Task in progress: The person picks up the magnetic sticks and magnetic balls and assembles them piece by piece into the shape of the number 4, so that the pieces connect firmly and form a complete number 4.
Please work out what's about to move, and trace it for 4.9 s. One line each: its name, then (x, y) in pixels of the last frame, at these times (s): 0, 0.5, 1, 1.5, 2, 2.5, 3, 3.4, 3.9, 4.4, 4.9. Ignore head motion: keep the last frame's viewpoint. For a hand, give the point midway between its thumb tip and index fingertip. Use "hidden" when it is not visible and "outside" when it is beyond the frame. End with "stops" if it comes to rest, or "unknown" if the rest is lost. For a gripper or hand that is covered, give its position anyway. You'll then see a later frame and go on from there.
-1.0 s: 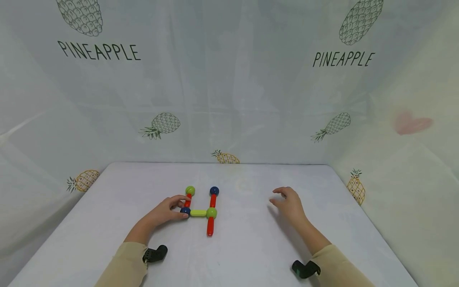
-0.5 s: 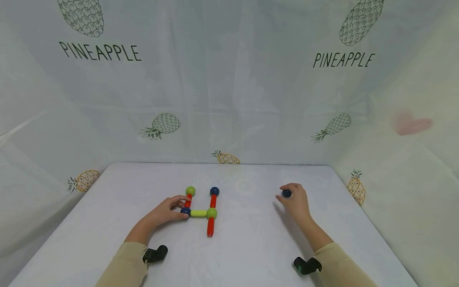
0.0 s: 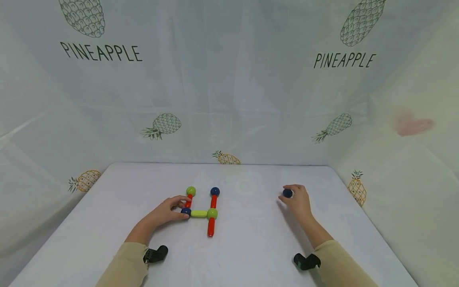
dark blue magnetic ball: (288, 193) (288, 192) (287, 192) (281, 194) (271, 198) (261, 201) (252, 205) (245, 211) (235, 220) (226, 228) (219, 233)
right hand: (285, 195) (288, 194) (287, 194) (281, 196) (270, 201) (260, 205) (250, 208) (242, 215) (232, 225) (223, 233) (216, 240)

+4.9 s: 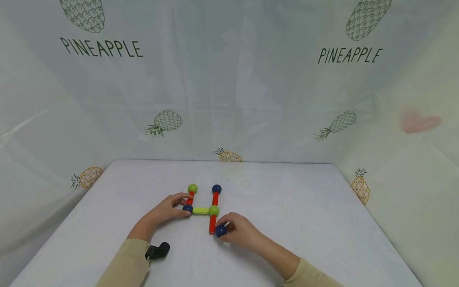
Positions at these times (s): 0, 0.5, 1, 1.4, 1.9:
dark blue magnetic ball: (221, 231) (217, 235) (215, 237) (213, 238) (210, 239)
right hand: (218, 237) (215, 242) (212, 243) stops

